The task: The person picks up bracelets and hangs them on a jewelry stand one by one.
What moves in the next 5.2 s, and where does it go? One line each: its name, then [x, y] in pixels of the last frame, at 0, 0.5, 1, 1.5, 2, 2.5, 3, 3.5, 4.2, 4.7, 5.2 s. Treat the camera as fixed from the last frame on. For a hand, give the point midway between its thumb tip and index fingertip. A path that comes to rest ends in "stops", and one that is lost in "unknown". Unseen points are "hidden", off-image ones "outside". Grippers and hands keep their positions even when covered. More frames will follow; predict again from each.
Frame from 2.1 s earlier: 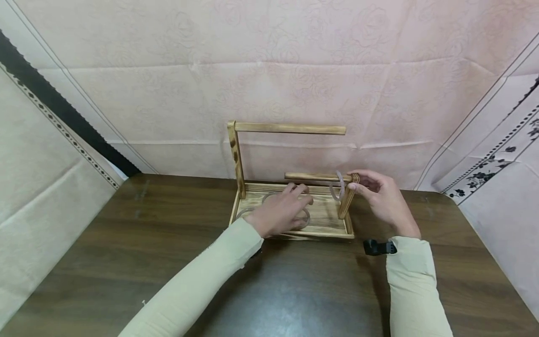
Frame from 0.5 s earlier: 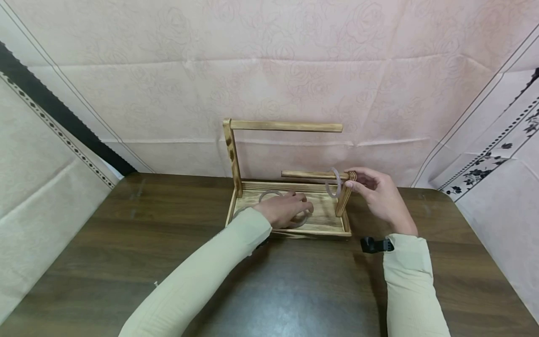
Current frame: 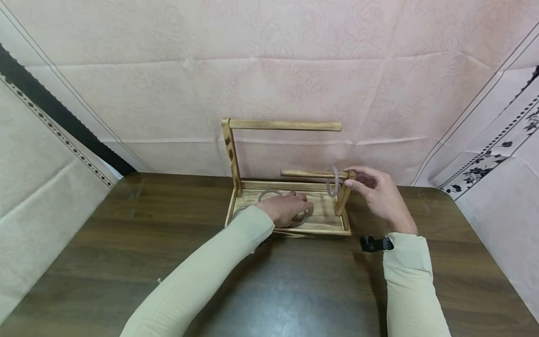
translucent pale pink bangle: [296, 216] [297, 216] [296, 216] [296, 216] [296, 216] [298, 214] [299, 213] [302, 208] [300, 207] [297, 206] [293, 205]
left hand: [302, 220] [302, 220] [300, 219] [298, 220] [300, 220] [303, 216] [306, 213] [310, 208] [306, 208] [302, 207] [300, 203]

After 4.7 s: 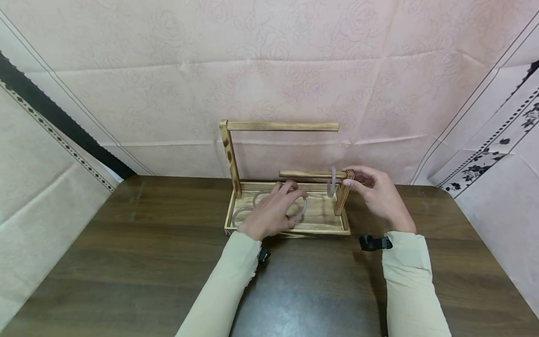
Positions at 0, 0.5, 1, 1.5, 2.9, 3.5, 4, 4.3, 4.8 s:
translucent pale pink bangle: [296, 206] [292, 205] [286, 203] [284, 201] [277, 194] [275, 192] [274, 190] stops
left hand: [301, 208] [299, 204] [291, 202] [289, 202] [281, 196] [277, 195] [273, 190] stops

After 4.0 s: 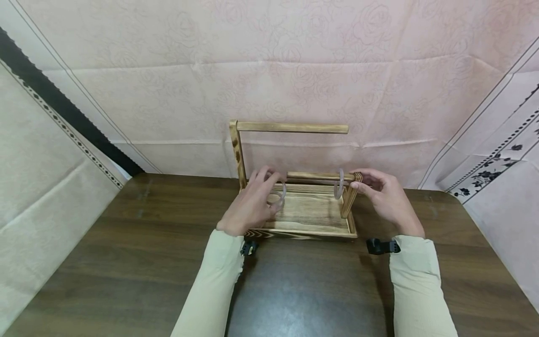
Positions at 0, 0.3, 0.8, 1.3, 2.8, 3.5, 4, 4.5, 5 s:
translucent pale pink bangle: [281, 191] [281, 190] [281, 188] [282, 187] [287, 186] [293, 187] [296, 187] [299, 187] [301, 187]
left hand: [281, 191] [280, 191] [280, 190] [279, 189] [289, 189] [293, 189] [297, 189] stops

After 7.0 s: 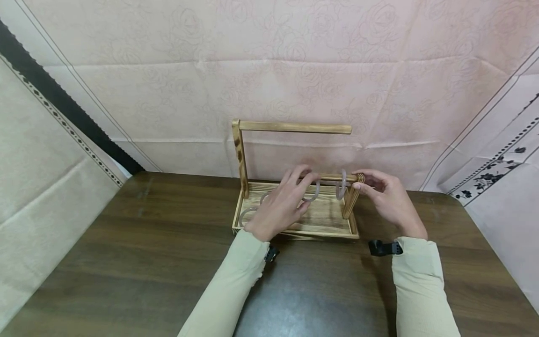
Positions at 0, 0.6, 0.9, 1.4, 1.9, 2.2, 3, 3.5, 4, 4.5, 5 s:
left hand: [314, 190] [318, 190] [320, 190] [321, 190] [319, 185] [312, 180] [275, 161] [250, 150] [237, 143] [234, 143] [237, 150]

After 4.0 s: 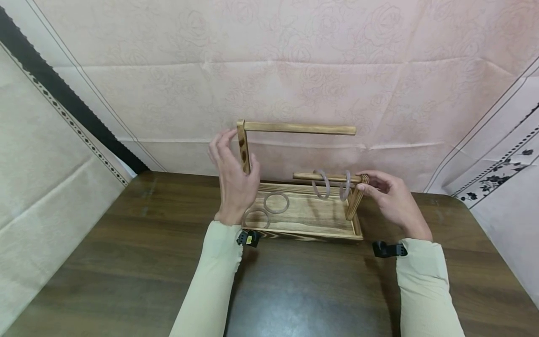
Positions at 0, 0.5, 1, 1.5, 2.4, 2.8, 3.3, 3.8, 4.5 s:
left hand: [242, 143] [239, 143] [242, 151] [244, 160] [246, 163] stops
right hand: [356, 180] [356, 180] [356, 180] [356, 179] [356, 175] [359, 173] [348, 175] [340, 184] [327, 199]

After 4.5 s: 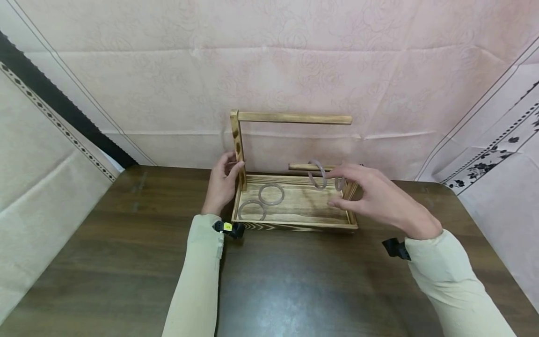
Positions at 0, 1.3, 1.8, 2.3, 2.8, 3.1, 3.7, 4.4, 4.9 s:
right hand: [325, 191] [293, 198] [286, 200] [277, 203] [269, 204] [264, 205] [262, 207] [258, 205] [258, 206]

